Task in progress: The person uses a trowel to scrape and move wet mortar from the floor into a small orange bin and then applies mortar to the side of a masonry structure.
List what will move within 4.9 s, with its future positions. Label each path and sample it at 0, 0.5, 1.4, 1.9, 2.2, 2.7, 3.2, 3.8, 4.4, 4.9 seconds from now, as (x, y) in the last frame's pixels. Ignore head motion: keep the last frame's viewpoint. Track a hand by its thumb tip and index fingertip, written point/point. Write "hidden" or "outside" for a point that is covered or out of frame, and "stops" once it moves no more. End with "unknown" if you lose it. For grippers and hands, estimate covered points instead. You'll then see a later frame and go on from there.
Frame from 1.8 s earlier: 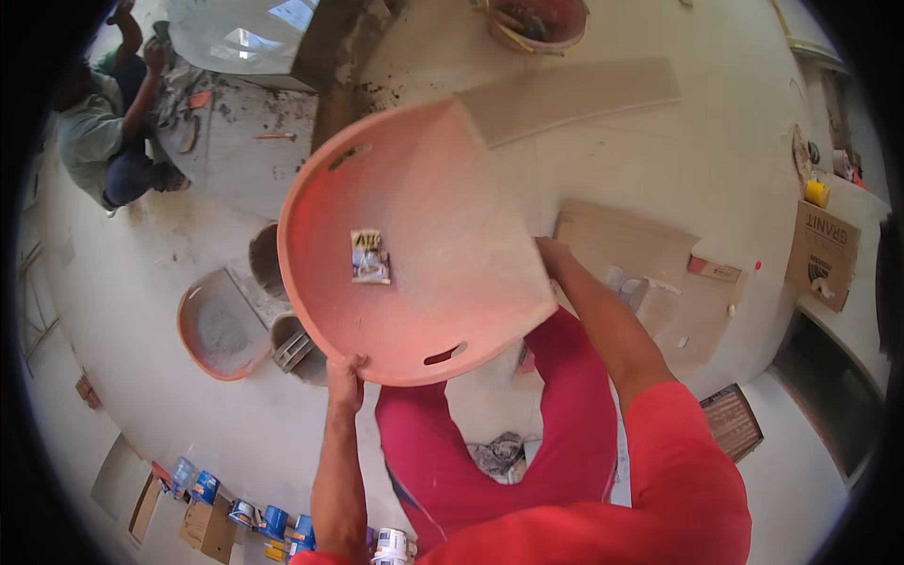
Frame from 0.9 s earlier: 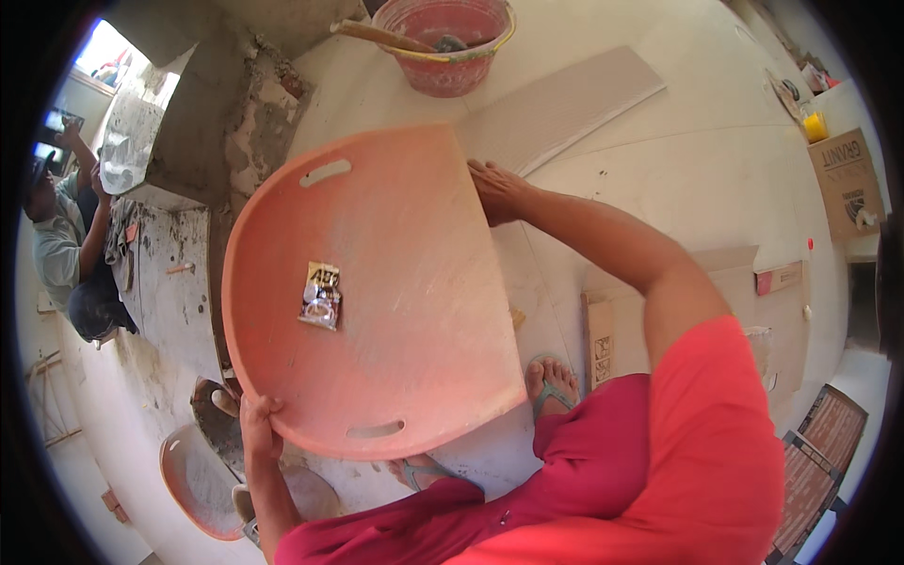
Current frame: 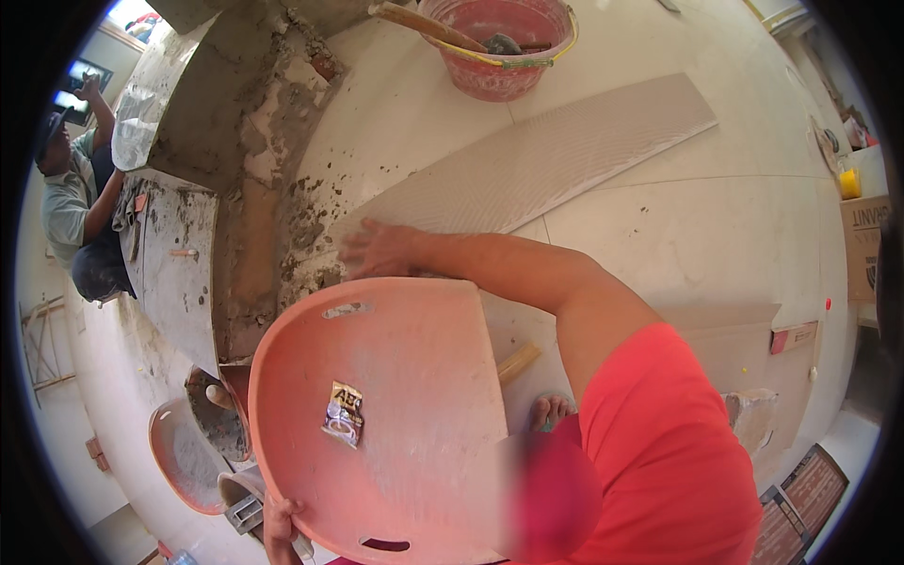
orange plastic dustpan scoop: (381, 421) (377, 423) (381, 371) (424, 293) (449, 276) (491, 260) (562, 227) stops
long beige tile strip: (534, 167) (537, 163) (637, 143) (685, 112) stops
pointed trowel with wooden handle: (514, 364) (514, 364) (514, 364) (514, 364) (514, 364) (514, 364) (514, 364) (452, 396) (340, 205) (236, 224)
left hand: (297, 506)/(293, 469) (300, 512)/(296, 476) (294, 473)/(287, 437) (329, 397)/(334, 386) (382, 377)/(385, 372) (460, 410)/(463, 413) (343, 418)/(339, 414) (340, 418)/(320, 407) (347, 415)/(325, 403) (347, 422)/(325, 409)
right hand: (378, 286)/(348, 276) (365, 296)/(354, 288) (543, 240)/(535, 225) (604, 258)/(612, 255) (558, 370)/(559, 347) (636, 240)/(627, 243) (667, 130)/(671, 123) (497, 387)/(488, 367) (346, 209)/(359, 185) (266, 250)/(276, 241)

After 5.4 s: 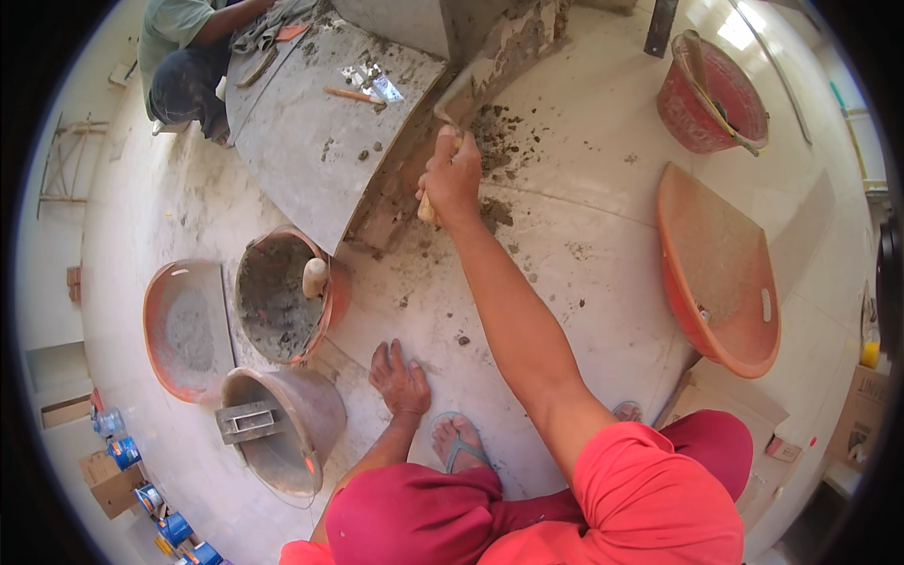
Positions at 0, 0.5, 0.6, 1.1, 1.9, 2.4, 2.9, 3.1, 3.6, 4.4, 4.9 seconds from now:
pointed trowel with wooden handle: (456, 107) (477, 84) (472, 85) (474, 82) (478, 87) (432, 157) (452, 128) (433, 147) (438, 161) (420, 233) (572, 129)
right hand: (453, 121)/(446, 139) (457, 108)/(452, 121) (454, 111)/(450, 122) (459, 104)/(453, 123) (454, 128)/(451, 140) (427, 179)/(424, 192) (432, 175)/(423, 183) (431, 173)/(422, 188) (426, 209)/(419, 223) (421, 258)/(423, 269) (587, 168)/(595, 149)

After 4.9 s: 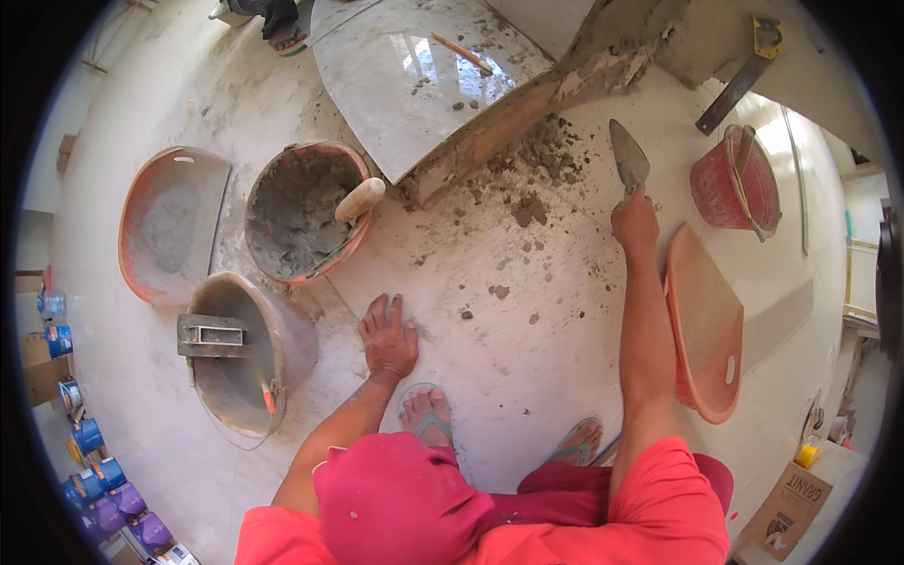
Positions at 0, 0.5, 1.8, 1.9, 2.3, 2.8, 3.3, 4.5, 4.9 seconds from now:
pointed trowel with wooden handle: (630, 164) (562, 170) (572, 155) (558, 166) (580, 163) (539, 190) (536, 196) (567, 224) (581, 240)
right hand: (620, 202)/(632, 189) (585, 228)/(583, 207) (577, 213)/(582, 186) (577, 232)/(576, 203) (599, 225)/(596, 198) (596, 233)/(585, 213) (594, 221)/(581, 203) (573, 286)/(580, 257) (571, 283)/(580, 275)

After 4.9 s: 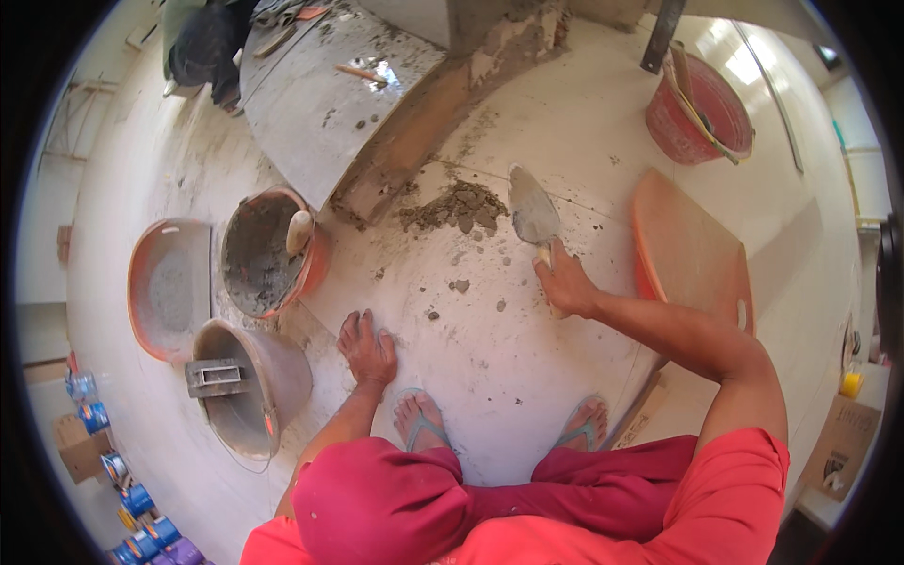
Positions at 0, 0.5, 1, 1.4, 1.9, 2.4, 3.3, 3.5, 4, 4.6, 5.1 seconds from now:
pointed trowel with wooden handle: (535, 216) (454, 220) (413, 215) (446, 204) (572, 198) (709, 243) (479, 323) (462, 301) (407, 291) (434, 253) (457, 241)
right hand: (534, 261)/(546, 252) (443, 261)/(463, 252) (379, 238)/(398, 234) (429, 235)/(435, 234) (580, 243)/(573, 242) (714, 296)/(713, 284) (522, 310)/(531, 297) (503, 293)/(516, 281) (442, 290)/(455, 283) (469, 249)/(479, 244) (506, 246)/(506, 229)

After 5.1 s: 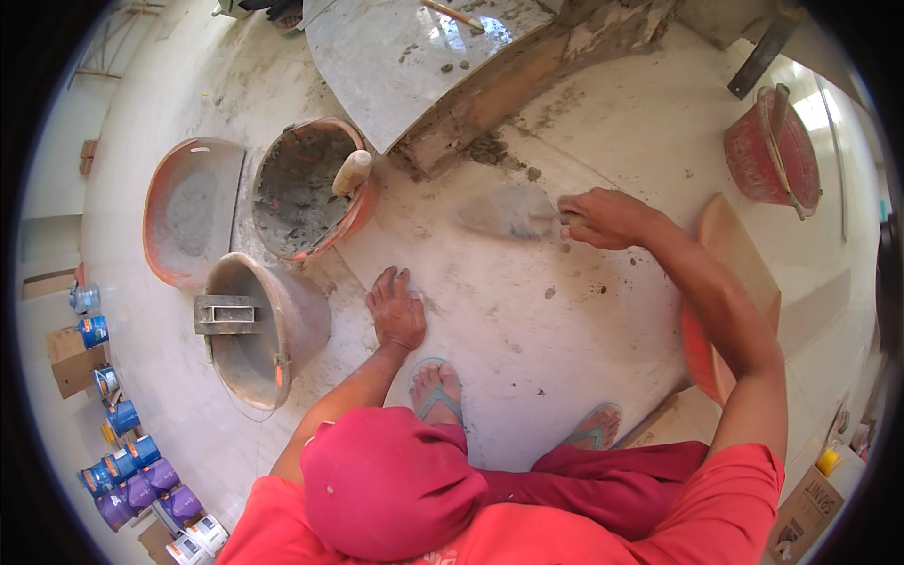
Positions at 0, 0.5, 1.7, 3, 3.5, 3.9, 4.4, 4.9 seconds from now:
pointed trowel with wooden handle: (520, 215) (537, 186) (565, 152) (617, 300) (669, 285) (658, 295) (634, 233) (627, 131)
right hand: (570, 233)/(572, 215) (577, 176)/(581, 172) (622, 161)/(619, 138) (621, 362)/(637, 344) (659, 337)/(675, 327) (639, 320)/(640, 321) (614, 256)/(622, 261) (625, 151)/(631, 156)

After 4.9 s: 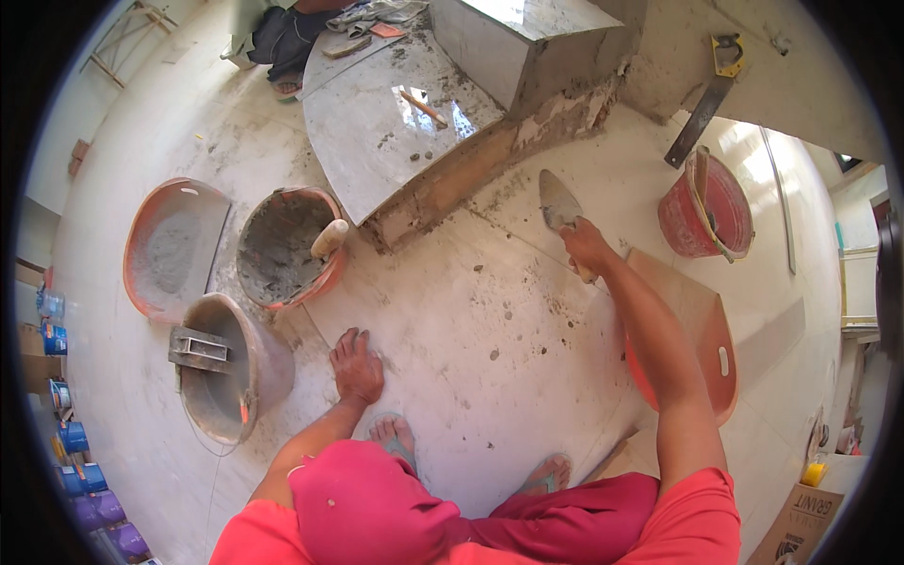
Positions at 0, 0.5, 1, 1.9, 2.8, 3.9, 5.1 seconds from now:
pointed trowel with wooden handle: (562, 210) (536, 239) (511, 270) (507, 259) (496, 264) (555, 307) (439, 260)
right hand: (560, 228)/(567, 232) (538, 263)/(545, 256) (514, 312)/(524, 307) (522, 290)/(528, 284) (546, 286)/(540, 279) (543, 348)/(558, 341) (390, 284)/(418, 283)

